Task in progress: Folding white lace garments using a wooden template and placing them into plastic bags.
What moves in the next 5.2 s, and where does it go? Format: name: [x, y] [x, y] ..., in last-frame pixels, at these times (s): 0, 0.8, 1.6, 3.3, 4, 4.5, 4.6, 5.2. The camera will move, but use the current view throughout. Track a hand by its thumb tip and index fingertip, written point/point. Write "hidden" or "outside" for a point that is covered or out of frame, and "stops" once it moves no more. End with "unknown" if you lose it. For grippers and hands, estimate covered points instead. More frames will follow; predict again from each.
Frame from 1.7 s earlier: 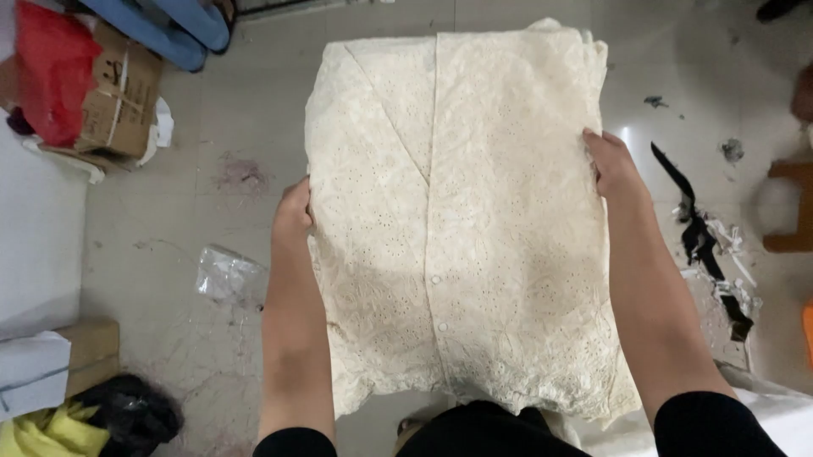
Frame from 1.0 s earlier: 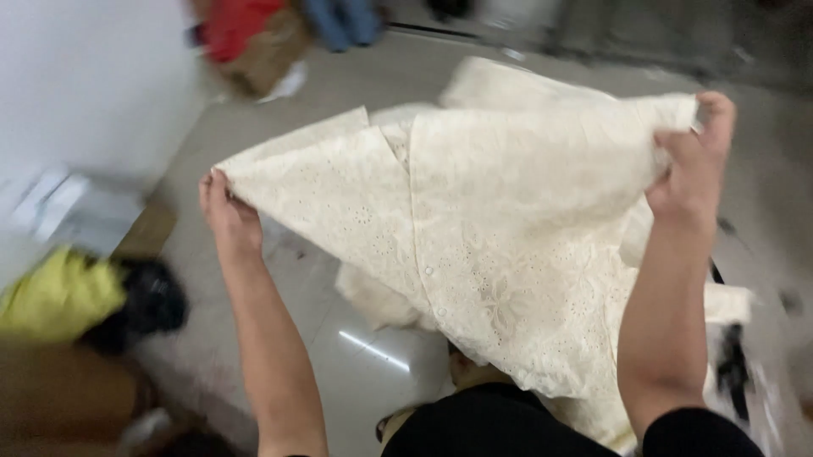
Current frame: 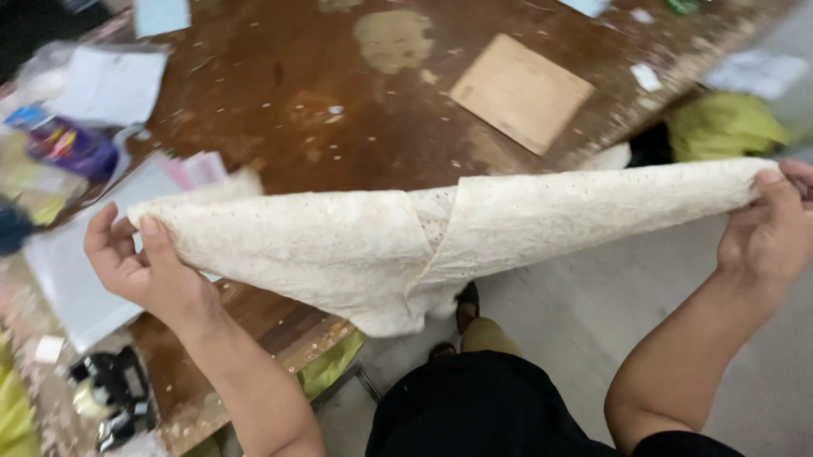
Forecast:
white lace garment: [438, 241] outside [359, 124] [349, 131] [358, 141] [358, 141] [361, 142] [386, 136]
wooden template board: [521, 93] [521, 93] [521, 93] hidden [296, 59] [294, 67] [291, 68] [313, 50]
left hand: [148, 222]/[112, 213] outside [284, 247]/[280, 253] [328, 130]/[328, 126] [290, 106]/[281, 108] [302, 235]/[285, 241] [304, 246]/[283, 259] [358, 215]/[359, 206]
right hand: [767, 179]/[785, 169] outside [501, 121]/[508, 122] unknown

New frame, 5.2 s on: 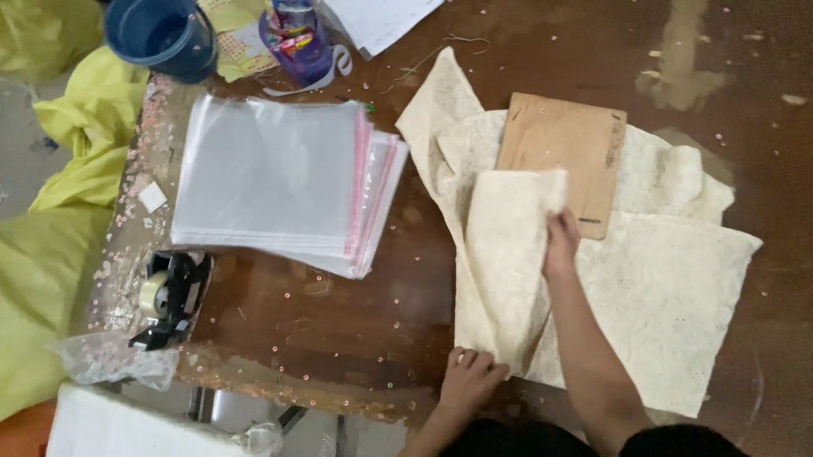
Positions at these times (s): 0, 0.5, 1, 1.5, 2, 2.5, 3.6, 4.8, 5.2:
white lace garment: [572, 273] [584, 270] [587, 263] [604, 272] [592, 267] [590, 271] [597, 254] [595, 277] [598, 267]
left hand: [489, 369]/[499, 369] [497, 368]/[501, 358] [526, 380]/[525, 371] [542, 388]/[541, 381] [535, 389]/[535, 381] [531, 408]/[537, 389] [552, 383]/[556, 350] [551, 385]/[552, 353] [549, 378]/[545, 347]
right hand: [545, 215]/[543, 210] [488, 195]/[510, 183] [525, 163]/[530, 159] [594, 304]/[624, 298] [604, 237]/[614, 225] [577, 318]/[595, 309] [549, 269]/[553, 258] outside [747, 290]/[751, 295]

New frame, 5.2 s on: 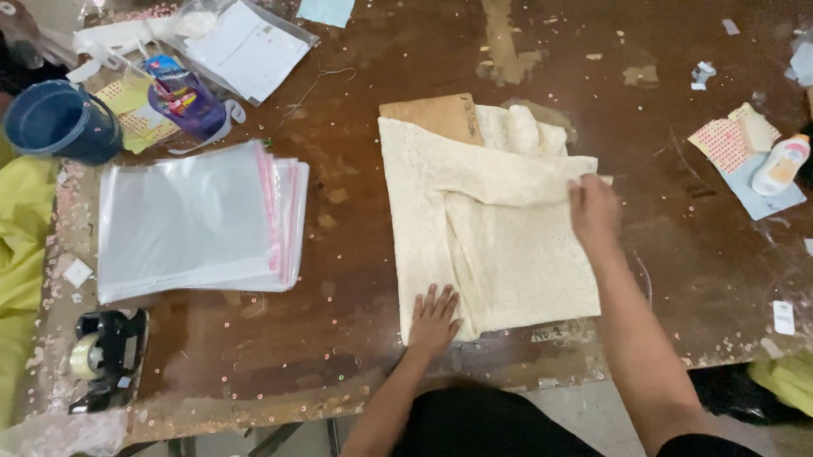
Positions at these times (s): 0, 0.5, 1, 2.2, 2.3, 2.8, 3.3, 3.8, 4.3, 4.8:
white lace garment: [489, 222] [492, 227] [492, 221] [457, 220] [453, 221] [448, 215] [423, 234] [429, 248] [423, 235] [408, 222]
left hand: [462, 318]/[457, 296] [428, 293]/[426, 294] [584, 315]/[578, 296] [447, 314]/[440, 303] [460, 308]/[450, 292] [460, 318]/[456, 327] [439, 327]/[431, 342] [354, 269]/[354, 268] [348, 215]/[339, 225] [292, 232]/[286, 234]
right hand: [569, 191]/[575, 195] [455, 313]/[454, 292] [589, 189]/[610, 193] [415, 225]/[411, 214] [463, 208]/[465, 199] [475, 148]/[481, 142] [439, 300]/[441, 276] [440, 334]/[439, 313] [455, 288]/[453, 274] [402, 235]/[414, 208]

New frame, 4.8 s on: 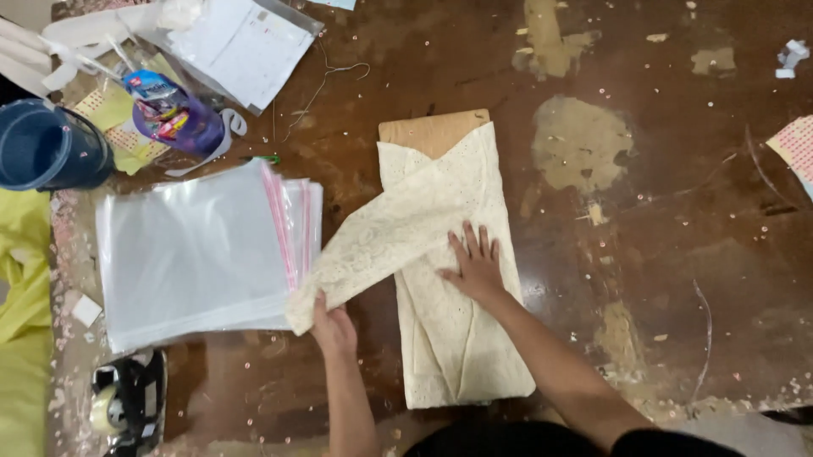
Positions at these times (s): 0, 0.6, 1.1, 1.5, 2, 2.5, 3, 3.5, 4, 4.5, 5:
white lace garment: [445, 260] [438, 264] [440, 258] [446, 282] [440, 287] [425, 213] [417, 199] [452, 281] [446, 289] [445, 284] [442, 277]
wooden template board: [434, 131] [434, 131] [434, 131] [434, 131] [434, 131] [434, 131] [396, 135] [485, 353] [481, 358] [478, 354] [486, 353]
left hand: [317, 284]/[309, 279] [485, 234]/[460, 197] [524, 241]/[513, 196] [391, 313]/[396, 285] [399, 378]/[426, 356] [368, 207]/[359, 208] [373, 194]/[357, 192] [398, 346]/[406, 327] [413, 340]/[395, 333] [404, 333]/[402, 323] [403, 332]/[403, 325]
right hand: [438, 272]/[450, 237] [418, 259]/[428, 229] [428, 283]/[439, 265] [499, 311]/[492, 282] [496, 342]/[475, 333] [460, 184]/[468, 197] [443, 181]/[461, 175] [510, 283]/[502, 269] [512, 291]/[526, 278] [503, 286]/[512, 280] [511, 294]/[511, 281]

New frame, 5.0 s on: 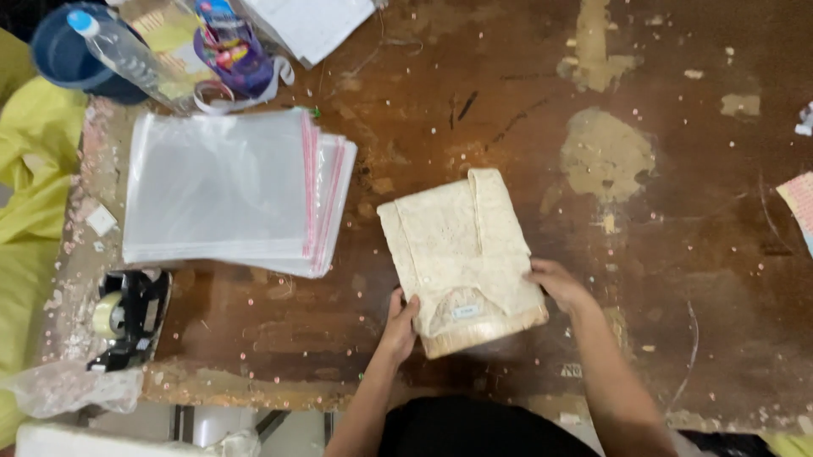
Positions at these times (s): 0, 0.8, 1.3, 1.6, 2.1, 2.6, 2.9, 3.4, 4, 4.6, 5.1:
white lace garment: [460, 251] [457, 260] [465, 257] [468, 272] [471, 304] [479, 297] [460, 294] [411, 228] [565, 326] [563, 362] [526, 346]
wooden template board: [485, 333] [462, 339] [519, 351] [634, 382] [655, 320] stops
clear plastic bag: [222, 184] [222, 184] [222, 184] [222, 184] [222, 184] [222, 184] [222, 184] [225, 184] [437, 272] [495, 243] [477, 286]
left hand: [414, 294]/[414, 290] [495, 242]/[499, 221] [488, 242]/[488, 214] [490, 264]/[496, 240] [439, 316]/[397, 314] [483, 326]/[478, 305] [427, 310]/[432, 302] [292, 215]/[290, 214] [498, 349]/[494, 333] [534, 292]/[545, 292] [537, 347]/[546, 338]
right hand: [522, 279]/[522, 269] [488, 309]/[488, 303] [537, 389]/[531, 392] [670, 444]/[668, 455] [500, 288]/[516, 283] [475, 299]/[502, 288] [456, 287]/[474, 274] [406, 224]/[423, 210] [559, 332]/[577, 317] [570, 383]/[569, 355] [518, 356]/[524, 333]

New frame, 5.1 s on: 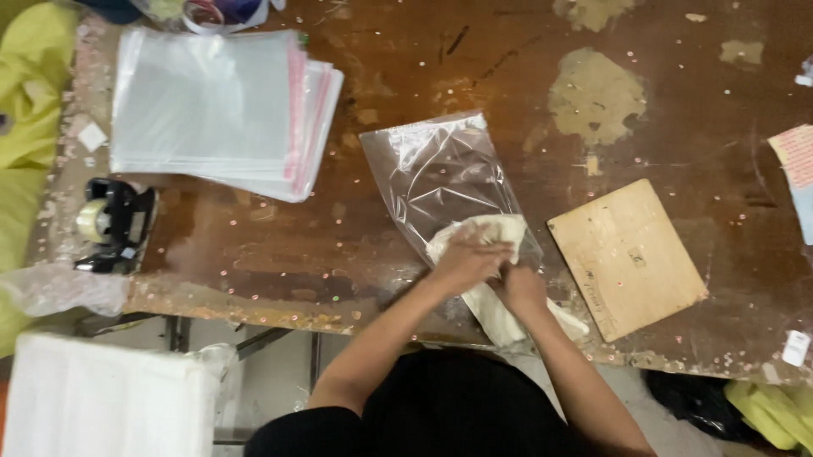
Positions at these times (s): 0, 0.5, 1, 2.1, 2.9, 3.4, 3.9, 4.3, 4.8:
white lace garment: [495, 273] [471, 264] [461, 262] [468, 214] [460, 220] [450, 206] [459, 187] [457, 193] [453, 205]
clear plastic bag: [445, 197] [471, 208] [460, 219] [455, 194] [464, 224] [458, 206] [466, 182] [460, 196] [459, 214]
left hand: [501, 263]/[513, 258] [396, 227]/[373, 209] [425, 228]/[450, 232] [497, 272]/[511, 260] [436, 231]/[453, 246] [485, 288]/[510, 270] [520, 262]/[532, 258] [480, 259]/[480, 243] [438, 240]/[426, 241]
right hand: [487, 281]/[495, 262] [472, 254]/[488, 238] [453, 241]/[472, 224] [465, 211]/[470, 193] [450, 203]/[471, 185] [460, 203]/[480, 177] [461, 162]/[490, 149] [445, 230]/[453, 202] [496, 244]/[514, 216]

